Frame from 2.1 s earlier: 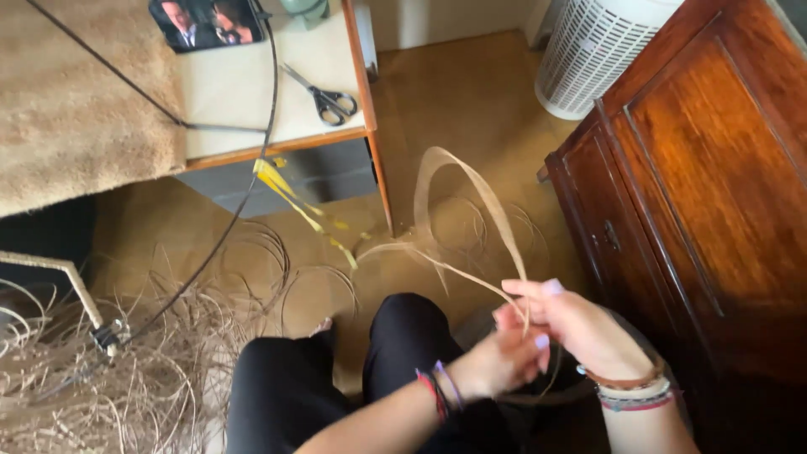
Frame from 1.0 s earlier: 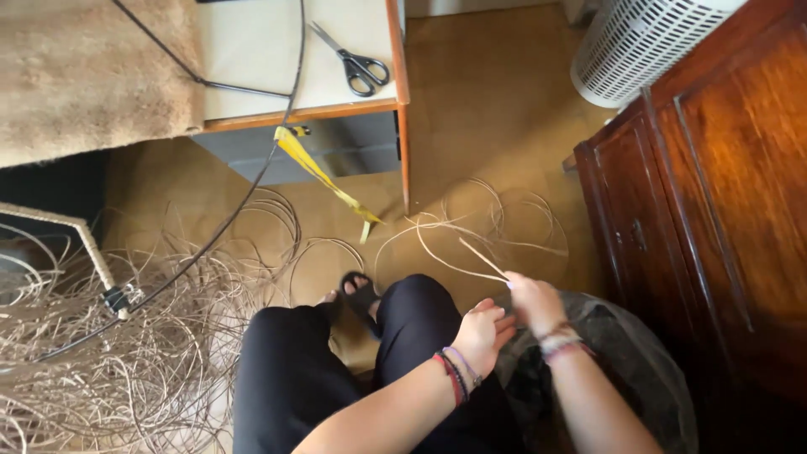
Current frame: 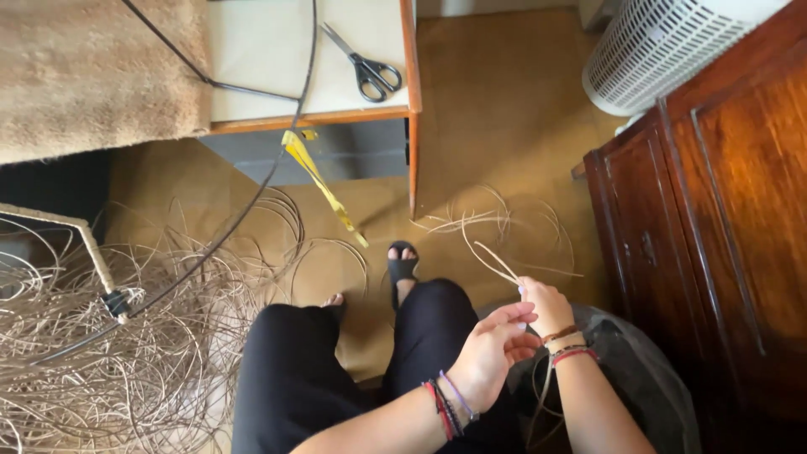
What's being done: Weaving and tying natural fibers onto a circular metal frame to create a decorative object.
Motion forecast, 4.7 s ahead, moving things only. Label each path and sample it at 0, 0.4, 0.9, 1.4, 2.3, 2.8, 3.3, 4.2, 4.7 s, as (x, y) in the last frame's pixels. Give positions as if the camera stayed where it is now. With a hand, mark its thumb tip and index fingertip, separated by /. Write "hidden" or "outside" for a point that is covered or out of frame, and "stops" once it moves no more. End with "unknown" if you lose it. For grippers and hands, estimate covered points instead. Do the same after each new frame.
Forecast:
long tan fiber strand: (502, 271) (495, 267) (505, 270) (505, 275) (561, 293) (584, 268) (562, 279) (604, 272) (648, 270)
left hand: (516, 331)/(531, 309) (497, 301)/(510, 281) (503, 298)/(517, 281) (489, 296)/(495, 285) (548, 251)/(558, 263) (581, 353)/(573, 373) (490, 214)/(503, 226) (581, 318)/(598, 281) (585, 352)/(584, 371)
right hand: (521, 295)/(517, 281) (515, 297)/(516, 292) (518, 299)/(519, 299) (522, 297)/(518, 303) (580, 339)/(589, 333) (597, 276)/(572, 254) (621, 346)/(607, 347) (621, 299)/(612, 317) (678, 289)/(662, 308)

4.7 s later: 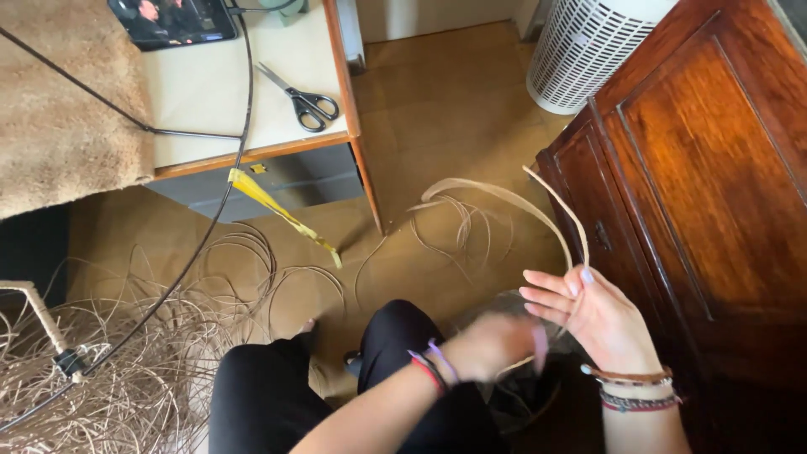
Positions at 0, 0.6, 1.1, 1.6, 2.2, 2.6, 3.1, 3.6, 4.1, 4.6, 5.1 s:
long tan fiber strand: (565, 259) (500, 253) (506, 288) (499, 288) (459, 293) (374, 335) (287, 329) (268, 314) (247, 319) (229, 328) (245, 306)
left hand: (520, 341)/(521, 360) (498, 280)/(511, 297) (426, 224)/(442, 232) (412, 239)/(426, 242) (463, 311)/(500, 297) (336, 325)/(381, 315) (246, 330)/(278, 327) (111, 317)/(183, 315) (137, 364)/(150, 332) (204, 357)/(186, 306) (210, 368)/(142, 289)
right hand: (591, 273)/(579, 292) (599, 301)/(571, 303) (566, 336)/(553, 354) (573, 314)/(562, 325) (482, 329)/(461, 323) (418, 355)/(402, 364) (337, 346)/(324, 344) (381, 319)/(368, 306) (338, 291)/(327, 284) (264, 309)/(261, 305) (271, 300)/(271, 294)

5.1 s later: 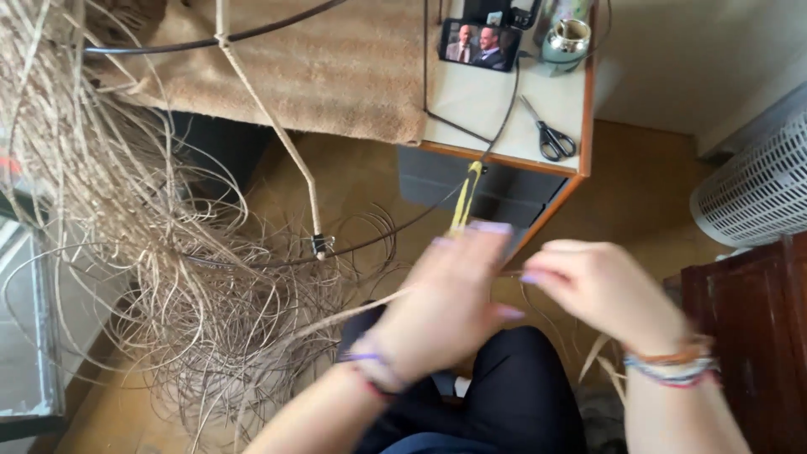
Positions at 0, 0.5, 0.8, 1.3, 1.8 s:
long tan fiber strand: (517, 274) (587, 259) (548, 273) (532, 264) (556, 269)
left hand: (496, 305)/(491, 232) (422, 296)/(419, 257) (528, 293)/(520, 283) (487, 261)/(491, 264) (404, 241)/(410, 246)
right hand: (545, 276)/(541, 273) (580, 271)/(574, 269) (570, 296)/(560, 274) (547, 294)/(543, 262) (703, 284)/(702, 281)

